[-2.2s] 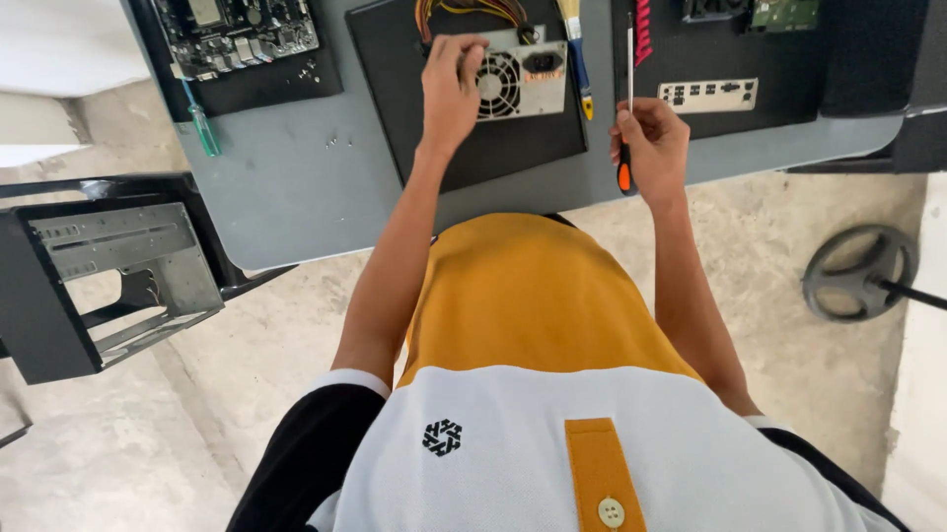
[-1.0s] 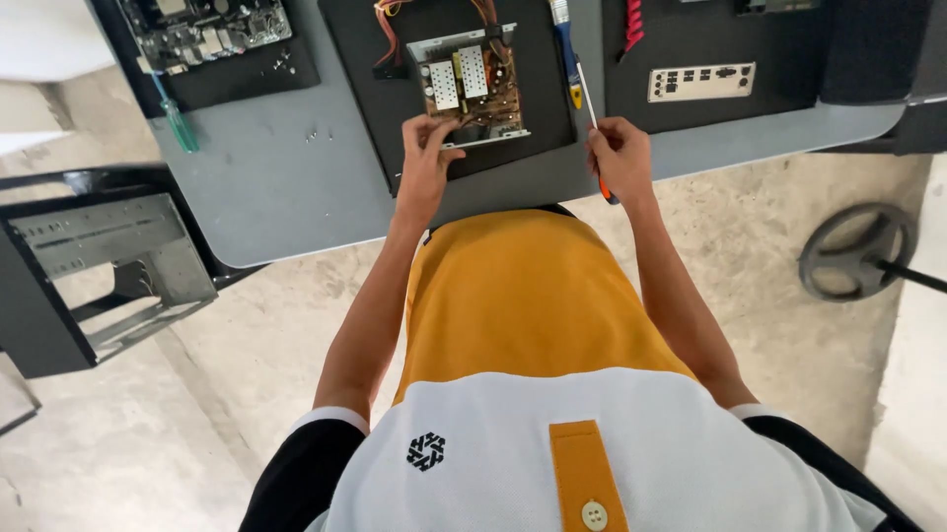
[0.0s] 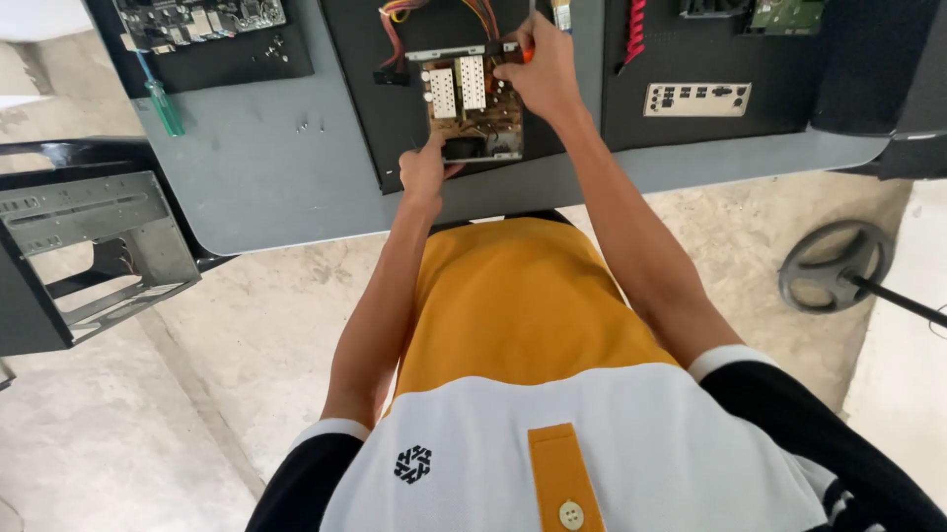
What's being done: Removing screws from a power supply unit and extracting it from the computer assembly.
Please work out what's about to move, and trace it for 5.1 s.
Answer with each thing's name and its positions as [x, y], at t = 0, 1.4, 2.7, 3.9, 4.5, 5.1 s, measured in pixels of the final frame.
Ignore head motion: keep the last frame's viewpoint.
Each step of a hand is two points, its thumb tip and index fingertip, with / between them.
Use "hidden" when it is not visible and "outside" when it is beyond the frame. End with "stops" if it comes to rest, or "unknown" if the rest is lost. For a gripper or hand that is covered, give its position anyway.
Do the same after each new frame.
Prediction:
power supply unit with coloured wires: [472, 106] [534, 12] outside stops
orange and black screwdriver: [528, 37] hidden [526, 29] [564, 164] [548, 201] [563, 168]
small silver screw: hidden hidden hidden [529, 180] [499, 104] [516, 89]
left hand: [440, 138]/[437, 155] [487, 44]/[501, 55] [411, 93]/[379, 78] [525, 173]/[534, 166] [481, 102]/[486, 72] [510, 83]/[515, 59]
right hand: [494, 63]/[533, 55] outside [507, 33]/[511, 21] [530, 192]/[552, 175] [549, 211]/[536, 176] [564, 182]/[557, 145]

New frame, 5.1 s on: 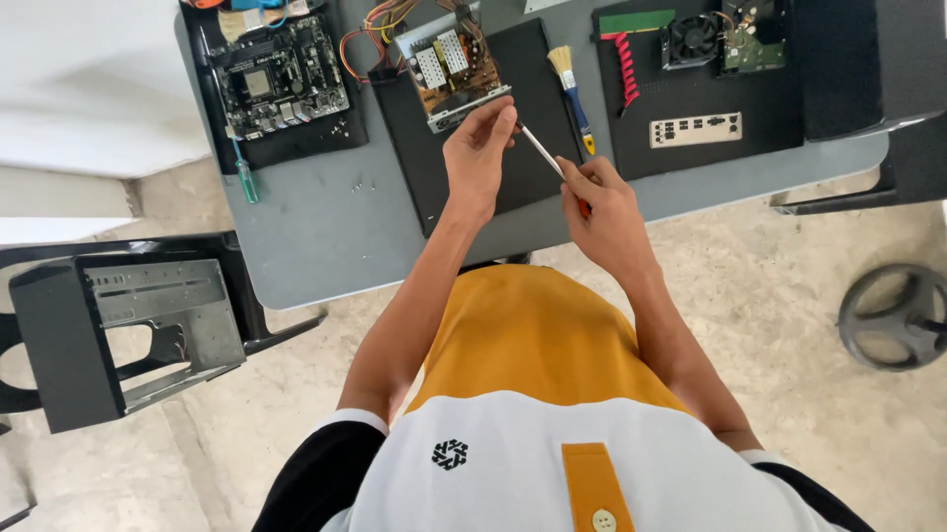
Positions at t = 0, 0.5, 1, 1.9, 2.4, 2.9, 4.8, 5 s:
power supply unit with coloured wires: [453, 69] [453, 69] [458, 76] [526, 125] [533, 128] [533, 125] [527, 107] [524, 106]
orange and black screwdriver: [564, 177] [560, 225] [552, 213] [612, 205] [615, 172] [615, 157] [592, 81] [586, 84]
small silver screw: [516, 120] [517, 158] [520, 144] [565, 137] [560, 134] [559, 128] hidden hidden
left hand: [511, 112]/[513, 101] [514, 147]/[513, 143] [472, 121]/[467, 94] [522, 124]/[496, 124] [536, 118]/[529, 67] [541, 116]/[530, 69] [517, 99]/[531, 97] [516, 98]/[531, 98]
right hand: [567, 189]/[555, 159] [551, 214]/[543, 206] [541, 193]/[537, 200] [611, 197]/[603, 187] [622, 174]/[610, 162] [624, 160]/[617, 157] [608, 82]/[598, 56] [613, 75]/[599, 79]

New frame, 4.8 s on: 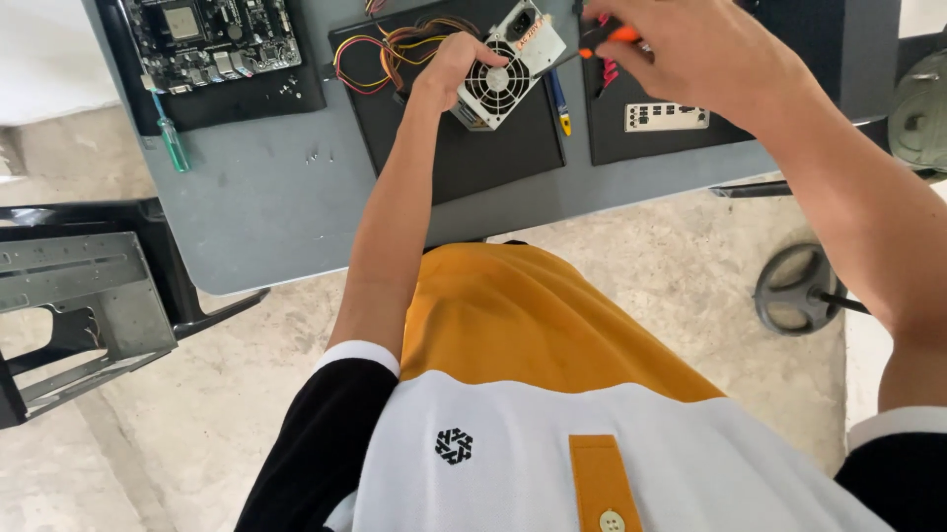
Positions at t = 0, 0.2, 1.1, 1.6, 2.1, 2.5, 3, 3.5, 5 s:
power supply unit with coloured wires: [506, 71] [504, 69] [502, 62] [503, 60] [501, 62] [502, 69] [475, 107] stops
orange and black screwdriver: [595, 49] [588, 52] [588, 47] [579, 41] [579, 55] [590, 79] [589, 260] [552, 201] [520, 221]
left hand: [499, 61]/[513, 60] [499, 59]/[513, 62] [502, 53]/[470, 40] [503, 53]/[488, 42] [503, 52]/[490, 43] [517, 65]/[500, 37] [460, 142]/[472, 119] [408, 196]/[415, 193] [456, 166]/[457, 165]
right hand: [612, 52]/[604, 22] [619, 45]/[602, 48] [608, 52]/[611, 9] [590, 23]/outside [588, 62]/[615, 9] [591, 91]/[616, 58] [574, 263]/[596, 255] [556, 245]/[553, 230] [529, 241]/[534, 238]

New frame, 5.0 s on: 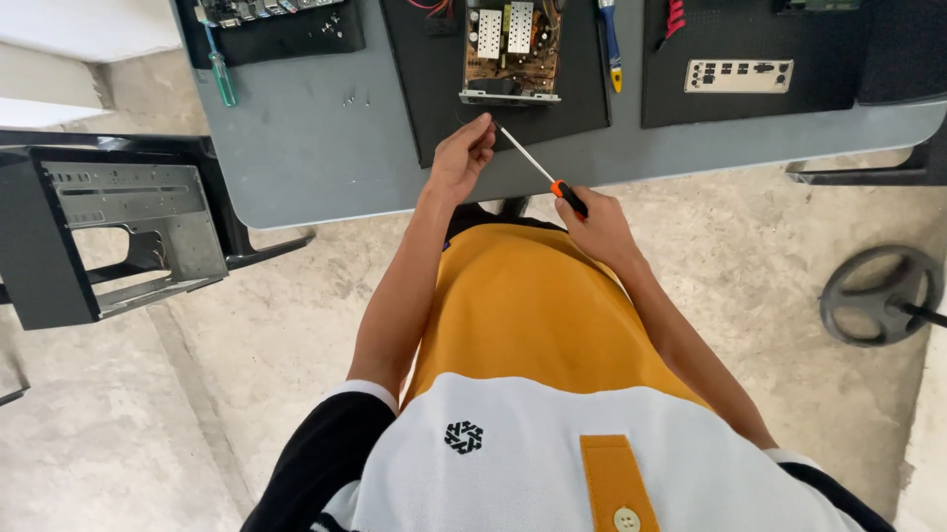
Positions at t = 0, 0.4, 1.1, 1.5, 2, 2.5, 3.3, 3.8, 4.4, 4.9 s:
power supply unit with coloured wires: [511, 50] [511, 50] [511, 50] [511, 45] [541, 32] [538, 23] [549, 18] [558, 12] [566, 9] [570, 6]
orange and black screwdriver: [550, 180] [551, 181] [555, 190] [576, 188] [636, 136] [599, 105] [588, 89] [599, 83] stops
small silver screw: [493, 121] [496, 125] [505, 130] [520, 120] [548, 77] [522, 78] [522, 75] [533, 68] [542, 65] [543, 64]
left hand: [488, 116]/[491, 116] [494, 120]/[493, 124] [512, 125]/[506, 132] [485, 96]/[479, 69] [513, 45]/[515, 30] [513, 20]/[498, 53] [521, 16]/[512, 50] [528, 10]/[521, 42] [537, 6]/[525, 40] [540, 7]/[534, 38]
right hand: [557, 202]/[564, 201] [557, 204]/[565, 201] [565, 206]/[555, 205] [586, 205]/[573, 207] [658, 161]/[657, 134] [624, 119]/[612, 92] [610, 108]/[622, 84] [597, 84]/[654, 87] [599, 103]/[632, 74] [600, 95]/[633, 77]

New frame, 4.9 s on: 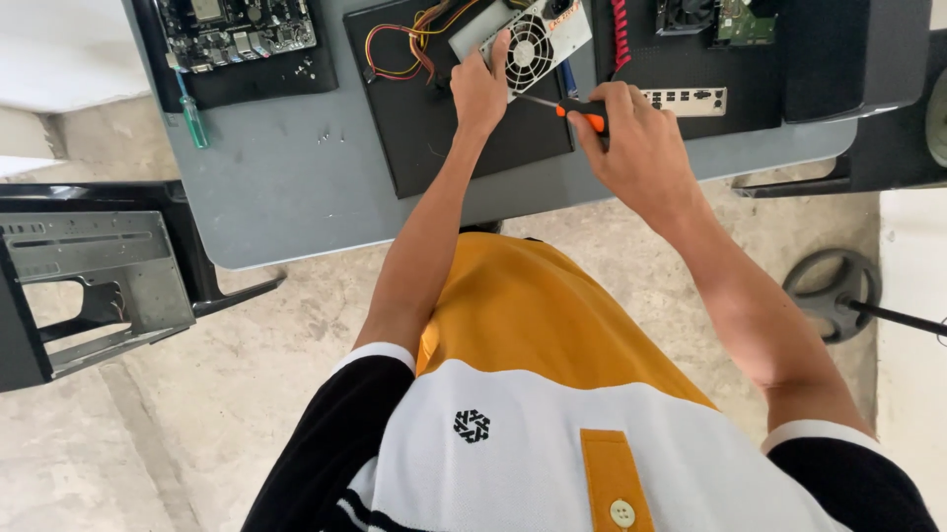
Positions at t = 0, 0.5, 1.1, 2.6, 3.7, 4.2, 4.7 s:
power supply unit with coloured wires: [533, 44] [507, 82] [489, 103] stops
orange and black screwdriver: [568, 109] [736, 195] [599, 148] [570, 98] stops
grey metal power supply cover: hidden hidden hidden hidden [471, 20] [516, 25] [499, 94]
left hand: [506, 45]/[501, 73] [497, 124]/[488, 104] [397, 198]/[394, 197] [406, 2]/outside outside/[426, 1] unknown
right hand: [571, 119]/[598, 101] [704, 232]/[698, 207] [582, 167]/[583, 165] outside [602, 45]/[547, 7] outside [511, 67]/[528, 21]

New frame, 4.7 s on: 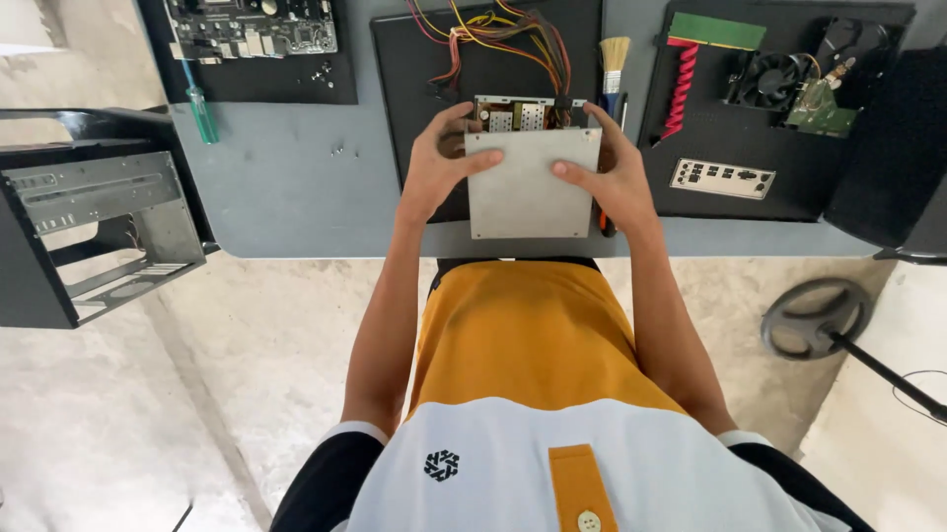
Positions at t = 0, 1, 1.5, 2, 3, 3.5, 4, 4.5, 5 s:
grey metal power supply cover: [531, 183] [529, 166] [527, 164] [524, 165] [509, 159] stops
left hand: [502, 157]/[470, 105] [506, 134]/[472, 100] [504, 130]/[471, 98] [501, 129]/[470, 98] [497, 123]/[476, 104] [506, 125]/[478, 104] [504, 130]/[475, 110] [517, 136]/[479, 113] [515, 165]/[471, 137]
right hand: [549, 168]/[583, 105] [543, 147]/[580, 108] [539, 144]/[578, 104] [539, 145]/[580, 112] [580, 155]/[560, 151] [567, 164]/[561, 160] [537, 182]/[563, 155] stops

